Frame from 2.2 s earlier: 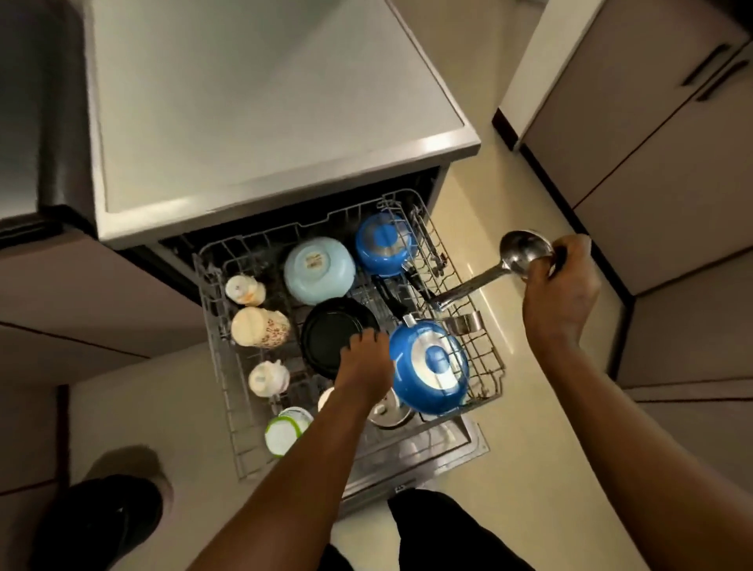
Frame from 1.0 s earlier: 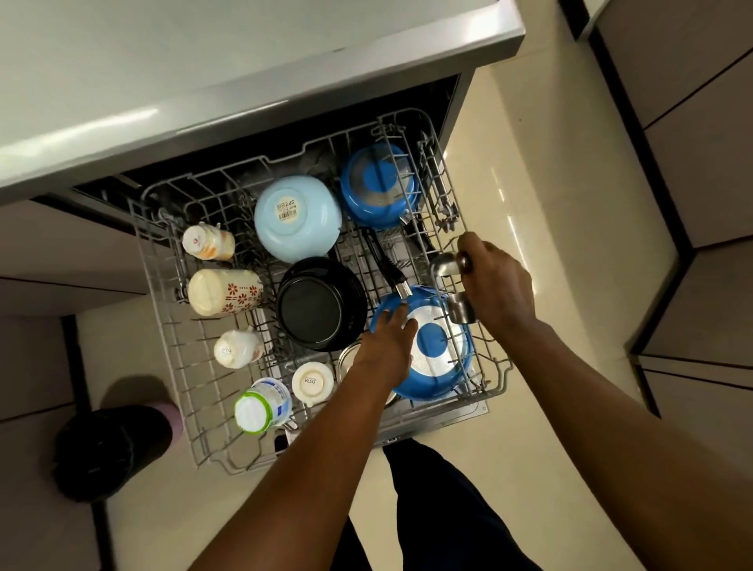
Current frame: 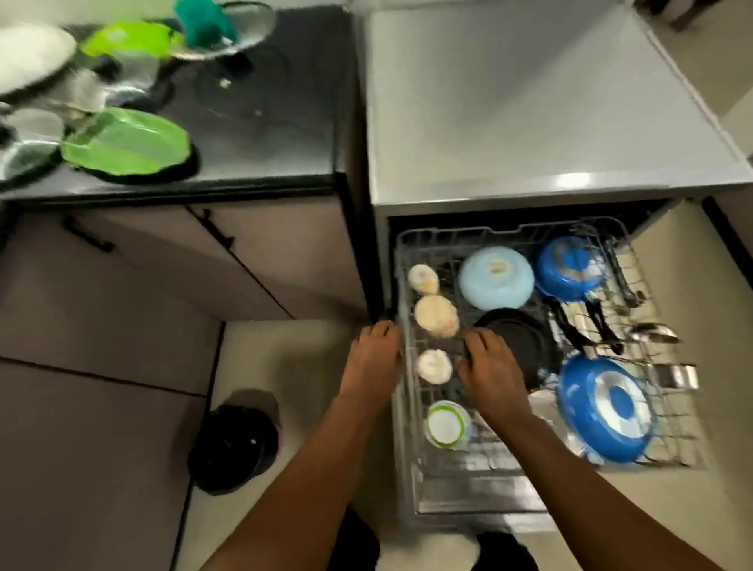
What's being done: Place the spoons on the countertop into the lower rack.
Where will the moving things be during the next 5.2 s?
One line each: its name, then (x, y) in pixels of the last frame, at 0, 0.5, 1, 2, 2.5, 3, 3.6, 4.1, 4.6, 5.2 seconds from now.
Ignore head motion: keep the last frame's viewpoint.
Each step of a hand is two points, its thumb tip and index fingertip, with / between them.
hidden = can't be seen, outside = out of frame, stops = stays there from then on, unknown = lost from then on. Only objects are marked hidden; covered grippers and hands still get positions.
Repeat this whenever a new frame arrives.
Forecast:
wooden spoon: hidden hidden (174, 53) (174, 53) (173, 63) (179, 63) (144, 27) outside outside (167, 73)
left hand: (395, 351)/(396, 333) (162, 327)/(166, 302) (75, 242)/(71, 222) (146, 94)/(150, 81) (116, 69)/(119, 64) (112, 71)/(113, 69) (110, 54)/(111, 59) (114, 70)/(113, 59) (124, 64)/(126, 49) (198, 220)/(207, 196)
right hand: (468, 369)/(466, 342) (261, 321)/(256, 303) (151, 210)/(138, 194) (175, 61)/(171, 54) (170, 8)/(170, 11) (181, 44)/(194, 27) outside outside outside outside

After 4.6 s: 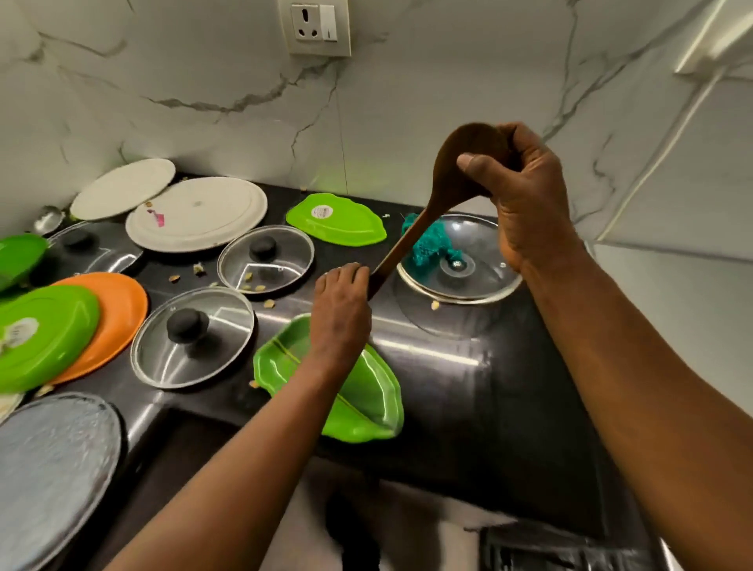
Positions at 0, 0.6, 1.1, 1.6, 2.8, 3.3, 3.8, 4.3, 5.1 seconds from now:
wooden spoon: (431, 214) outside hidden hidden hidden outside outside outside hidden
left hand: (359, 296)/(365, 281) outside/(458, 567) outside outside outside outside outside outside outside
right hand: (461, 161)/(475, 143) outside unknown

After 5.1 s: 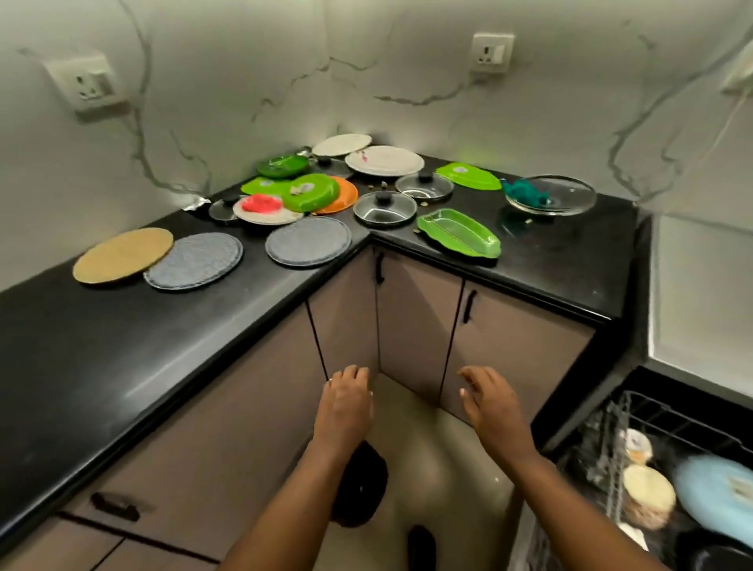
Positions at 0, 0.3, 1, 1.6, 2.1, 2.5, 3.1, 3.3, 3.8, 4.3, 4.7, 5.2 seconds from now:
small steel ladle: (304, 152) (304, 152) (304, 152) (304, 152) (304, 152) (301, 152) (299, 155) (310, 148) (342, 131) (372, 144) (427, 169) (509, 223)
left hand: (371, 388)/(370, 367) (347, 322)/(342, 307) (345, 223)/(336, 214) (298, 176)/(284, 161) (295, 188)/(281, 172) (295, 189)/(281, 174) (295, 190)/(282, 176) (295, 190)/(282, 176) (294, 188)/(282, 169) (313, 171)/(313, 165) (356, 197)/(359, 190) (414, 248)/(416, 232)
right hand: (463, 396)/(460, 378) (429, 324)/(425, 309) (403, 220)/(399, 211) (355, 160)/(352, 153) (328, 141)/(326, 141) (306, 149)/(311, 145) (304, 150)/(309, 149) (317, 146)/(317, 143) (354, 127)/(355, 124) (385, 141)/(388, 137) (443, 168)/(448, 161) (528, 229)/(536, 225)

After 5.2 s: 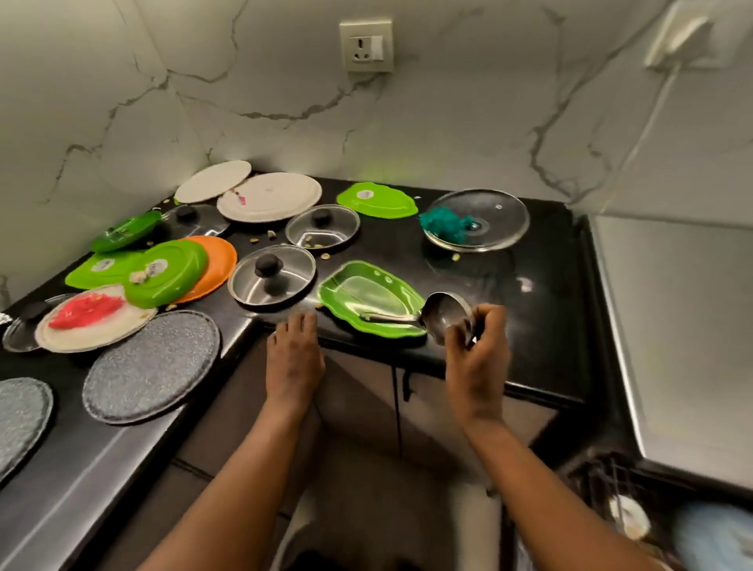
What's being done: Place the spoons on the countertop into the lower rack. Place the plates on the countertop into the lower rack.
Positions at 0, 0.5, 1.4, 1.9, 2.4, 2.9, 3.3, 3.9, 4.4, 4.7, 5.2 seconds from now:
small steel ladle: (431, 318) outside outside outside outside outside outside stops
grey wire upper dishwasher rack: (671, 518) (671, 518) (671, 518) (671, 518) (671, 518) (671, 518) (671, 518) (671, 518) (671, 518) outside outside
left hand: (311, 353)/(310, 326) outside/(450, 568) outside outside outside outside outside outside outside outside outside
right hand: (459, 325)/(468, 323) outside outside outside outside outside outside outside outside outside outside

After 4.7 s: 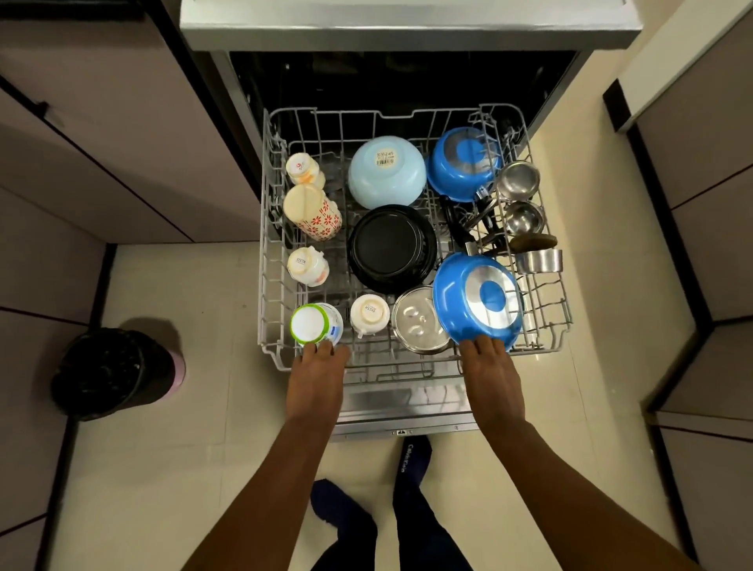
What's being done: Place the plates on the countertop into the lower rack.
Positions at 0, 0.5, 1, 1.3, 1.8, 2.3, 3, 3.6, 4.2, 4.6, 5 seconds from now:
grey wire upper dishwasher rack: (408, 241) (406, 240) (403, 230) (399, 223) (397, 177) (394, 140) (395, 135) (402, 137) stops
left hand: (324, 391)/(335, 371) (323, 394)/(336, 369) (317, 379)/(337, 354) (316, 367)/(335, 342) (326, 269)/(338, 250) (325, 193)/(328, 173) (333, 134)/(336, 119) (280, 233)/(283, 201) outside outside outside
right hand: (472, 383)/(466, 357) (477, 376)/(469, 356) (476, 360)/(469, 340) (472, 350)/(466, 327) (463, 273)/(457, 256) (455, 185)/(446, 176) (449, 128)/(440, 121) (389, 250)/(366, 212) (204, 275)/(163, 233) outside outside

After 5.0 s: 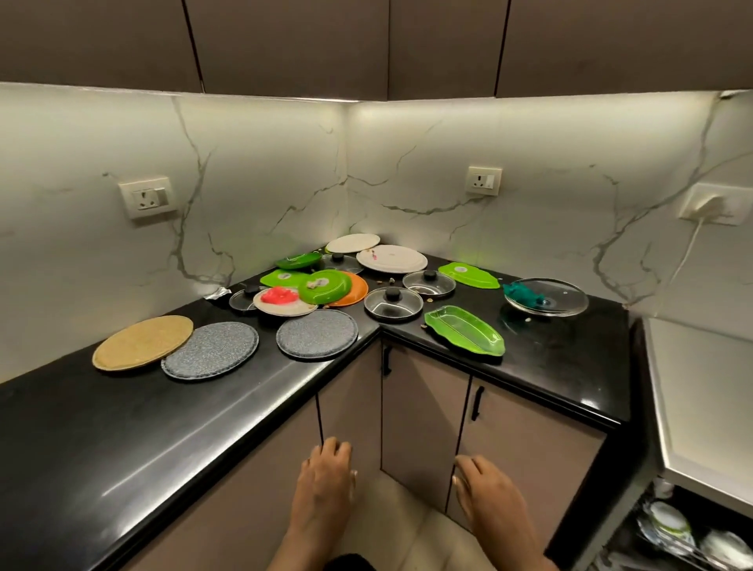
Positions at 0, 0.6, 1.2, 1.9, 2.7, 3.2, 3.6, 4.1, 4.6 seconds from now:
large white plate with leaf print: (392, 259) (392, 259) (392, 259) (392, 259) (397, 243) (410, 215) (427, 213) (449, 228) (476, 263)
left hand: (362, 464)/(360, 444) (397, 360)/(390, 349) (386, 292)/(386, 284) (377, 293)/(375, 284) (376, 283)/(377, 280) (375, 279)/(377, 278) (382, 279)/(378, 280) (393, 282)/(396, 280) (406, 323)/(407, 319)
right hand: (450, 495)/(451, 474) (456, 358)/(454, 353) (444, 300)/(443, 296) (395, 274)/(397, 261) (401, 244)/(400, 243) (430, 204)/(429, 202) (449, 212)/(450, 211) (477, 233)/(482, 232) (515, 274)/(519, 270)

